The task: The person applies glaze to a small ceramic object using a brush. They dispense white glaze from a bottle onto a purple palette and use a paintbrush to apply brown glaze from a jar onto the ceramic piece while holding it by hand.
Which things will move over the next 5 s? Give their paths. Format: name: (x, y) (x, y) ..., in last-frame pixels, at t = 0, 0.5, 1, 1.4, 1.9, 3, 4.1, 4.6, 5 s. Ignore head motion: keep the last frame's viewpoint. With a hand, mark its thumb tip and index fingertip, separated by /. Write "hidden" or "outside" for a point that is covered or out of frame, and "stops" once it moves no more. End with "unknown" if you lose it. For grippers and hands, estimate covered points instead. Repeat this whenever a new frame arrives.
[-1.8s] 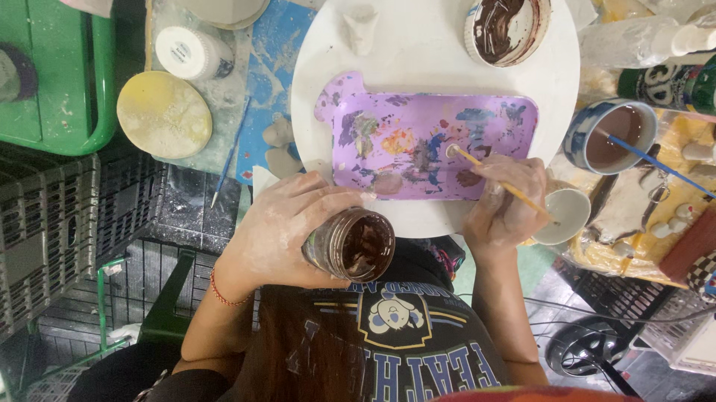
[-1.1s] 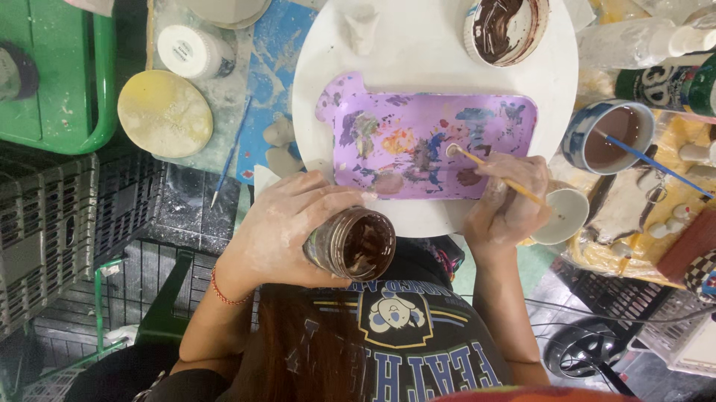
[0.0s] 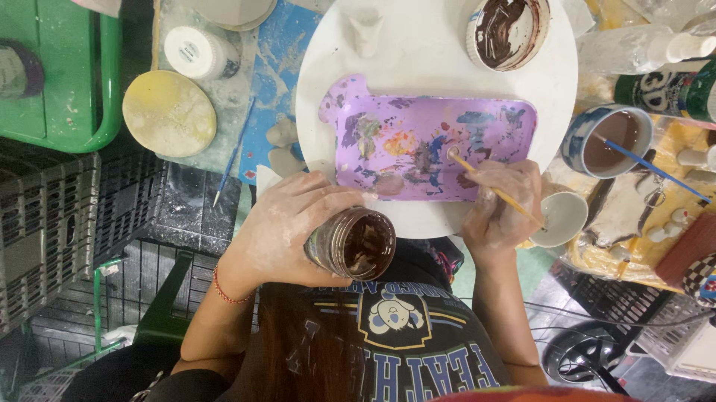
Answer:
yellow-handled paintbrush: (497, 191) (497, 192) (499, 191) (498, 192) (498, 194) (503, 189) (513, 196) (501, 197) (500, 199)
right hand: (487, 173)/(486, 173) (488, 174)/(488, 174) (491, 173)/(488, 173) (488, 176)/(483, 174) (488, 175)/(483, 173) (490, 177)/(489, 174) (504, 187)/(499, 174) (490, 186)/(488, 177) (487, 188)/(485, 180)

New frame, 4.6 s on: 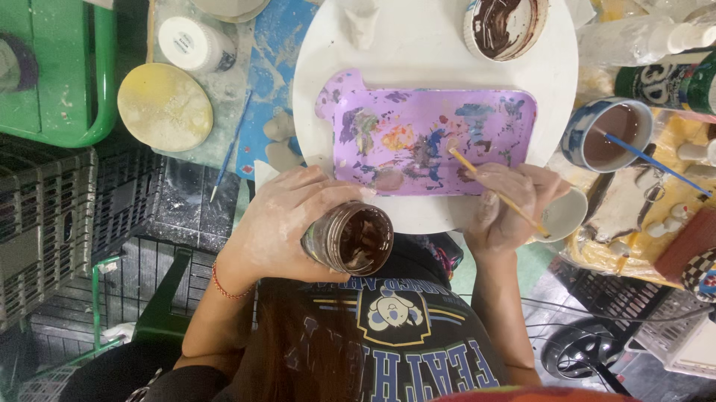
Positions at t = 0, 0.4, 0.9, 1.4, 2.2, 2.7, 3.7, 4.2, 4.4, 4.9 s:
yellow-handled paintbrush: (499, 193) (498, 195) (510, 188) (550, 179) (493, 193) (492, 194) (495, 178) (511, 174) (537, 181) (570, 151)
right hand: (488, 182)/(486, 173) (485, 185)/(483, 176) (508, 191)/(505, 175) (552, 180)/(531, 171) (484, 179)/(483, 172) (481, 180)/(480, 176) (485, 163)/(481, 162) (499, 164)/(495, 160) (538, 186)/(527, 168) (582, 149)/(550, 150)

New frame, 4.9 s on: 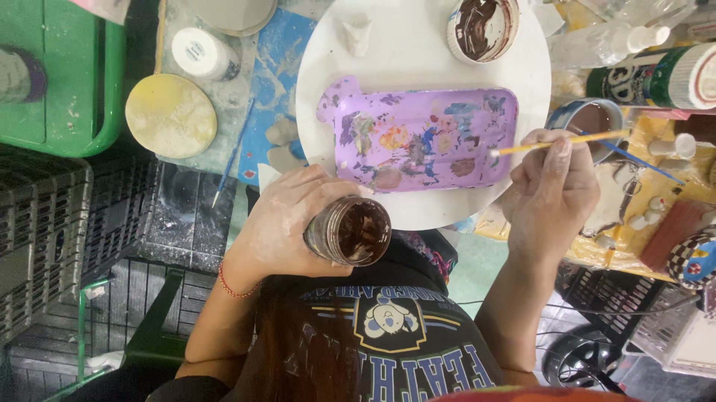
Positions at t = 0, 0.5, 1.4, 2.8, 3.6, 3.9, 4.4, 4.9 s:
jar of brown glaze: (349, 230) (350, 238) (337, 244) (331, 230) stops
yellow-handled paintbrush: (557, 143) (552, 139) (490, 161) (480, 168) stops
crumpled white tissue: (266, 175) (260, 191) (259, 218) (258, 205) hidden hidden hidden hidden
left hand: (349, 264)/(356, 192) (351, 268)/(353, 198) (351, 269)/(343, 218) (350, 257)/(334, 204) stops
right hand: (568, 141)/(538, 144) (549, 137)/(558, 132) (500, 172)/(495, 159) (491, 178)/(490, 171) (491, 178)/(489, 172) (490, 177)/(489, 173) (484, 180)/(492, 180) (482, 177)/(491, 179)

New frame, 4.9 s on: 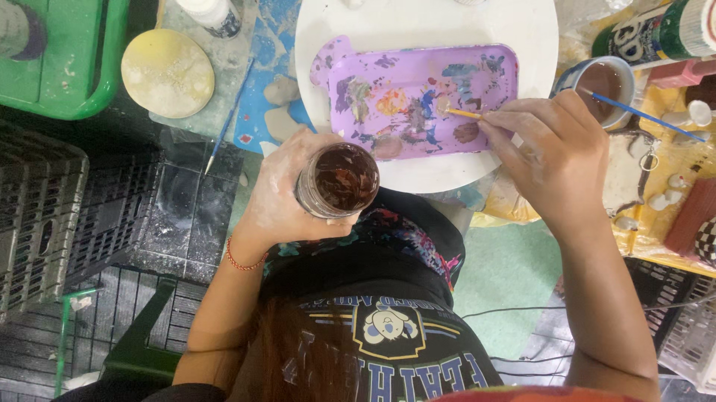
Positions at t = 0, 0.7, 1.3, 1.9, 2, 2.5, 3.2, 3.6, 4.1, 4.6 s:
yellow-handled paintbrush: (483, 117) (489, 118) (486, 121) (490, 123) (485, 119) (491, 124) (497, 123) (493, 132) (494, 129) (496, 127)

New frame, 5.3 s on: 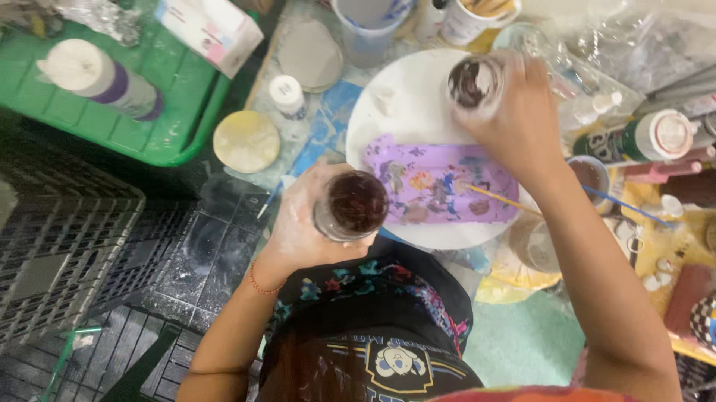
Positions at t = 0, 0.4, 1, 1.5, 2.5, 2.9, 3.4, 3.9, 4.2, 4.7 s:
jar of brown glaze: (350, 205) (367, 204) (345, 282) (362, 306) (405, 255) (381, 295) (331, 213) (208, 166) (167, 138) (146, 75)
white jar lid with brown-stained inside: (474, 86) (431, 195) (425, 295) (429, 324) (451, 262) (403, 303) (345, 214) (200, 161) (152, 131) (133, 57)
crumpled white tissue: hidden hidden hidden hidden (367, 221) (322, 214) (268, 205) (150, 202) (129, 197) (136, 166)
left hand: (372, 229)/(355, 173) (380, 238)/(375, 175) (328, 318)/(374, 272) (341, 354)/(403, 291) (417, 292)/(426, 229) (373, 335)/(411, 291) (350, 223)/(347, 178) (217, 178)/(215, 141) (205, 145)/(141, 114) (138, 161)/(72, 124)
right hand: (447, 111)/(484, 63) (429, 245)/(414, 155) (444, 317)/(416, 283) (417, 353)/(426, 307) (434, 266)/(448, 221) (394, 301)/(396, 266) (334, 218)/(348, 183) (181, 172)/(194, 121) (178, 175)/(137, 102) (150, 95)/(119, 29)

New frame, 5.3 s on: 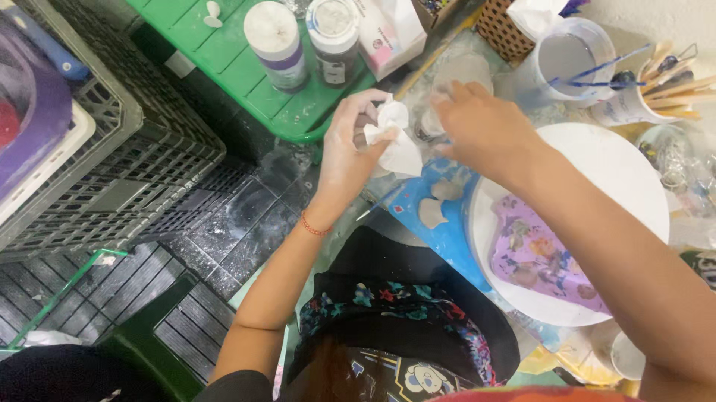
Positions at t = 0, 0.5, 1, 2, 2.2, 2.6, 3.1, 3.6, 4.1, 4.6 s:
small white ceramic piece: hidden hidden hidden (552, 225) (542, 270) (534, 322) (504, 314) (520, 282) (539, 224) (419, 183)
crumpled white tissue: (394, 140) (417, 133) (421, 129) stops
small white-capped glaze bottle: (431, 123) (440, 138) (455, 136) stops
left hand: (393, 140)/(385, 100) (416, 142)/(419, 106) (366, 125)/(357, 86) (532, 249)/(558, 200) (550, 292)/(593, 250) (546, 346)/(578, 308) (522, 326)/(546, 314) (536, 299)/(556, 281) (550, 252)/(569, 215) (438, 196)/(429, 163)
right hand: (437, 148)/(432, 91) (449, 153)/(455, 121) (498, 159)/(500, 111) (564, 252)/(596, 219) (555, 300)/(585, 259) (538, 349)/(578, 318) (589, 356)/(638, 356) (613, 308)/(639, 298) (652, 113)/(699, 87) (575, 150)/(599, 121)

